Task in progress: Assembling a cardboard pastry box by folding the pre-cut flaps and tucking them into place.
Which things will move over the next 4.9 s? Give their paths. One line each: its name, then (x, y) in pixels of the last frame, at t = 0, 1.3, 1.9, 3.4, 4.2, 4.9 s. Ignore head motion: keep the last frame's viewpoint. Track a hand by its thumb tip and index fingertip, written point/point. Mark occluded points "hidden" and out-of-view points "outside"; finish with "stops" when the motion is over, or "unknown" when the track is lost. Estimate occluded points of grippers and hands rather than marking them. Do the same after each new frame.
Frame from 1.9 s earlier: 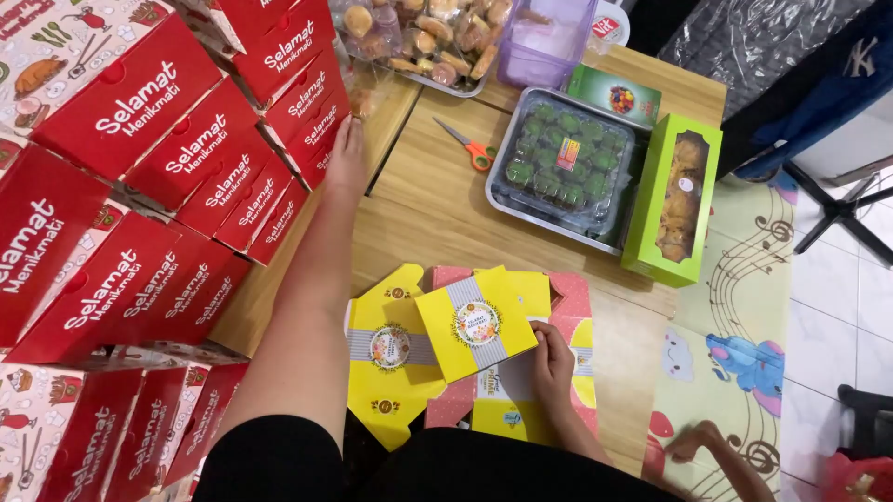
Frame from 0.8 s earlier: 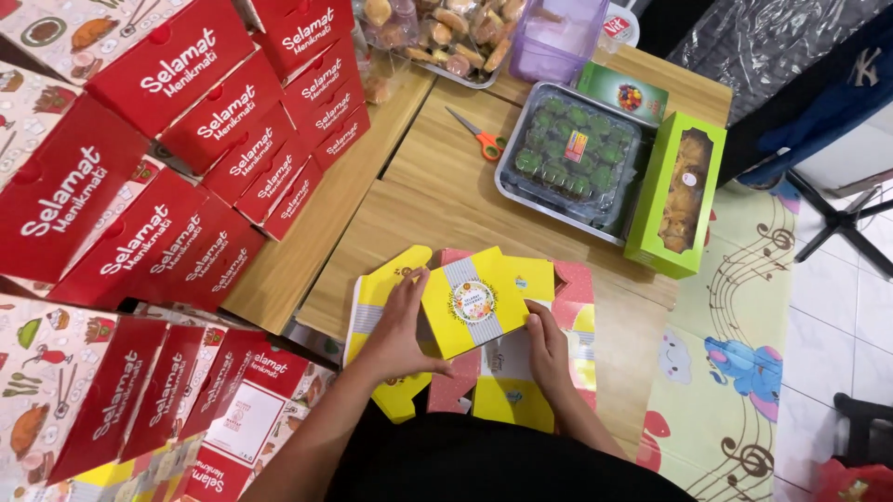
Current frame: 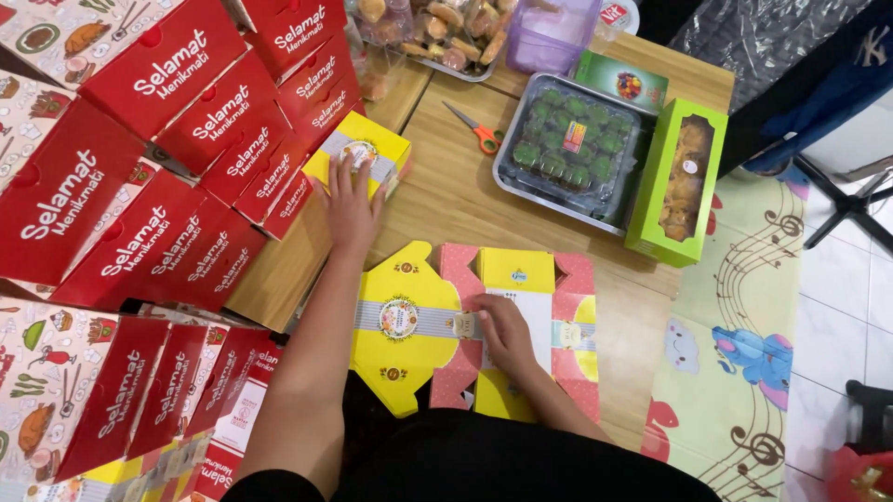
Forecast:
assembled yellow pastry box: (359, 160) (372, 139) (370, 137) (357, 151) stops
yellow and pink pre-cut cardboard pastry box: (472, 328) (472, 328) (472, 328) (483, 354) (476, 353) (476, 358)
left hand: (384, 185)/(370, 163) (397, 159)/(379, 142) (396, 160)/(372, 137) (386, 324)/(355, 295) (386, 322)/(355, 291) (380, 316)/(349, 288)
right hand: (481, 312)/(471, 301) (479, 312)/(467, 306) (480, 313)/(467, 307) (575, 351)/(605, 329) (567, 341)/(601, 321) (600, 333)/(604, 316)

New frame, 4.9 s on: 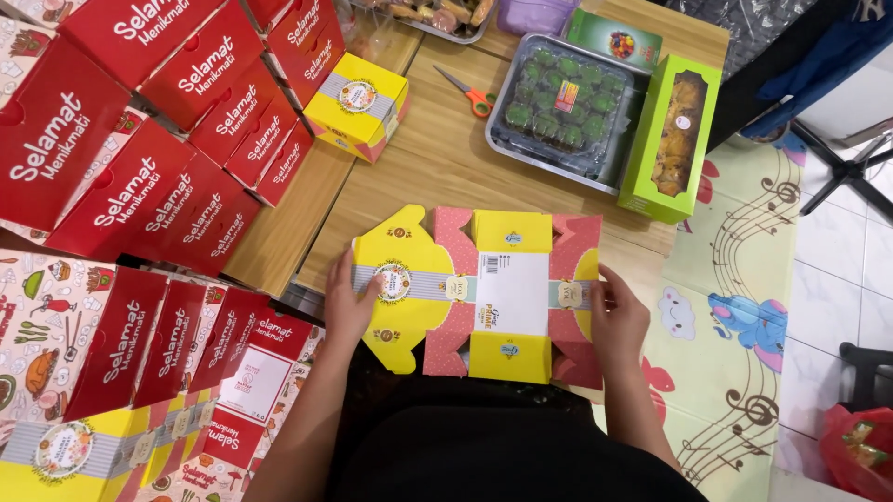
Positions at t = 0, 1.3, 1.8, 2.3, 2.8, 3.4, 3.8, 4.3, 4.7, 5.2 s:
yellow and pink pre-cut cardboard pastry box: (474, 290) (471, 284) (471, 286) (481, 304) (556, 258) (471, 248) (448, 245) (444, 267) (446, 265) (442, 251)
left hand: (381, 274)/(351, 249) (358, 249)/(347, 236) (364, 254)/(357, 240) (361, 292)/(357, 275) (422, 336)/(440, 349) (331, 289)/(350, 291) (439, 360)/(455, 297) (439, 289)/(446, 277) (447, 267)/(429, 231) (420, 229)/(388, 204)
right hand: (596, 284)/(601, 268) (563, 291)/(568, 269) (565, 284)/(587, 260) (599, 269)/(589, 225) (697, 227)/(644, 186) (598, 296)/(579, 276) (561, 290)/(548, 274) (536, 280)/(553, 283) (487, 341)/(487, 279) (495, 286)/(523, 251)

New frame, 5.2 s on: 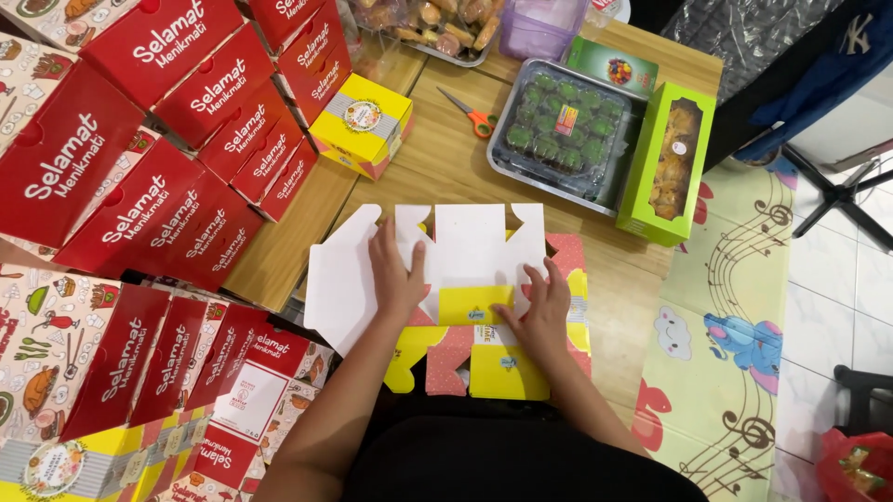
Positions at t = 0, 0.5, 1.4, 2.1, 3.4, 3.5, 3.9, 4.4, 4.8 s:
left hand: (422, 245)/(390, 219) (413, 264)/(429, 220) (459, 273)/(466, 248) (447, 255)/(449, 235) (509, 289)/(489, 255) (510, 288)/(489, 254) (508, 291)/(489, 255) (491, 283)/(499, 254) (413, 246)/(407, 232)
right hand: (496, 302)/(524, 267) (482, 299)/(509, 256) (503, 282)/(531, 245) (503, 280)/(523, 248) (535, 245)/(545, 219) (559, 223)/(559, 205) (512, 272)/(523, 251) (506, 278)/(523, 251) (504, 277)/(522, 249)

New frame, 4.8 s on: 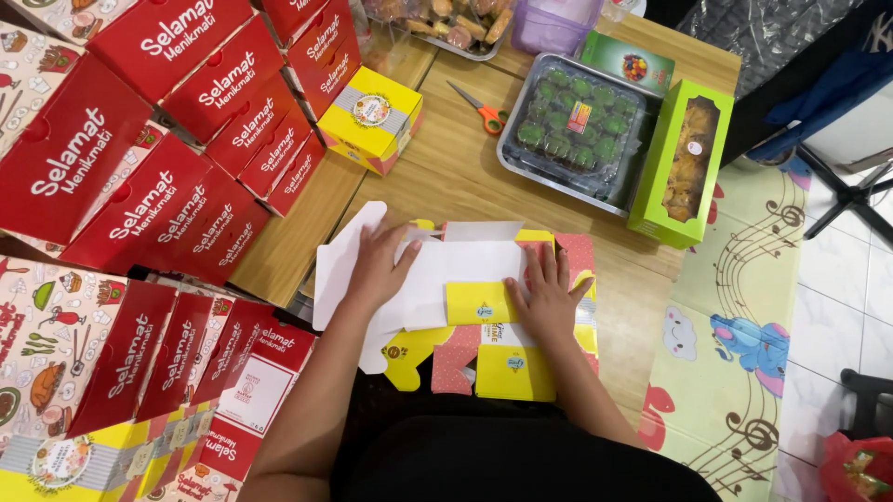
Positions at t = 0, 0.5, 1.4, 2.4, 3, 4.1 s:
yellow and pink pre-cut cardboard pastry box: (445, 276) (447, 275) (445, 278) (444, 277) (444, 270) (449, 243)
left hand: (420, 244)/(413, 229) (417, 261)/(423, 243) (386, 273)/(386, 251) (332, 297)/(308, 279) (376, 355)/(355, 271) (409, 279)/(394, 254)
right hand: (511, 277)/(529, 249) (512, 277)/(529, 249) (513, 277)/(530, 248) (514, 284)/(541, 251) (494, 305)/(517, 262) (536, 302)/(562, 272)

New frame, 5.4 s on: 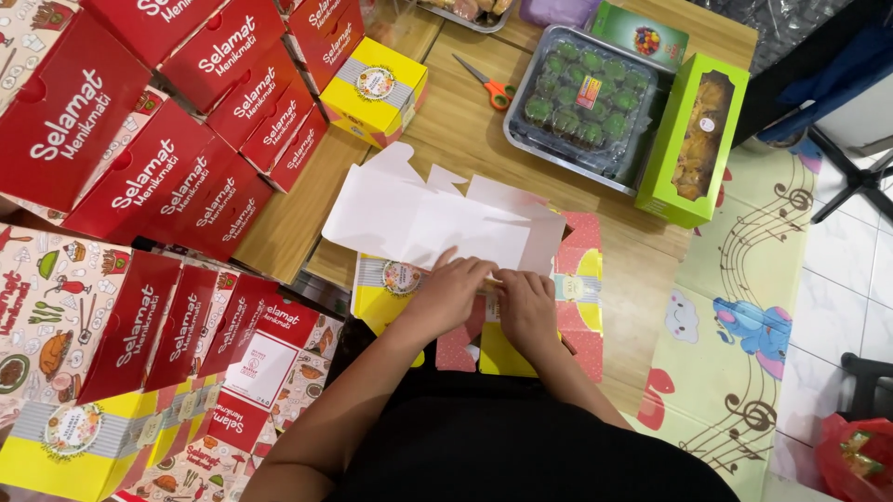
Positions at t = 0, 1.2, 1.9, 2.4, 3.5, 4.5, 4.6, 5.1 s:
yellow and pink pre-cut cardboard pastry box: (449, 226) (448, 233) (449, 231) (466, 243) (499, 233) (497, 231) stops
left hand: (474, 285)/(494, 270) (469, 280)/(481, 266) (492, 292)/(497, 269) (406, 277)/(427, 280) (443, 279)/(451, 277) (445, 266)/(445, 261) (440, 264)/(439, 259) (456, 270)/(460, 265)
right hand: (498, 286)/(493, 273) (481, 300)/(481, 274) (494, 288)/(490, 285) (561, 272)/(536, 261) (496, 275)/(497, 276) (549, 263)/(536, 262) (555, 271)/(541, 269) (495, 265)/(489, 266)

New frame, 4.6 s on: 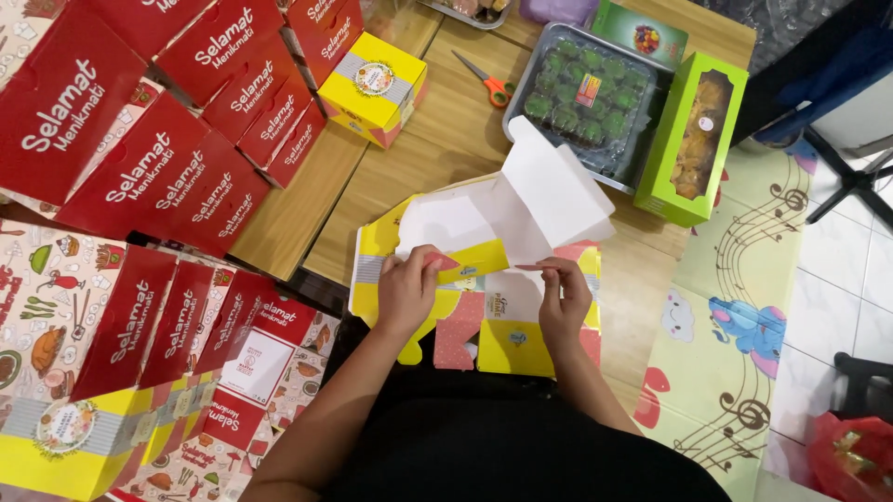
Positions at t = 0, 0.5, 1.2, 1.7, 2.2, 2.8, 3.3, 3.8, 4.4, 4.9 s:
yellow and pink pre-cut cardboard pastry box: (495, 226) (498, 223) (485, 243) (473, 253) (478, 240) (488, 271) (489, 269) (484, 267) (473, 254) (474, 253)
left hand: (438, 262)/(437, 257) (454, 268)/(457, 263) (453, 252)/(445, 225) (445, 256)/(429, 224) (436, 211)/(415, 170) (433, 281)/(447, 235) (438, 292)/(449, 245) (443, 298)/(441, 248) (426, 284)/(431, 235) (426, 282)/(431, 235)
right hand: (553, 269)/(539, 267) (493, 263)/(487, 264) (484, 296)/(486, 301) (500, 279)/(523, 245) (537, 237)/(557, 189) (540, 284)/(535, 241) (534, 283)/(541, 244) (502, 293)/(532, 243) (516, 274)/(523, 229) (512, 273)/(515, 232)

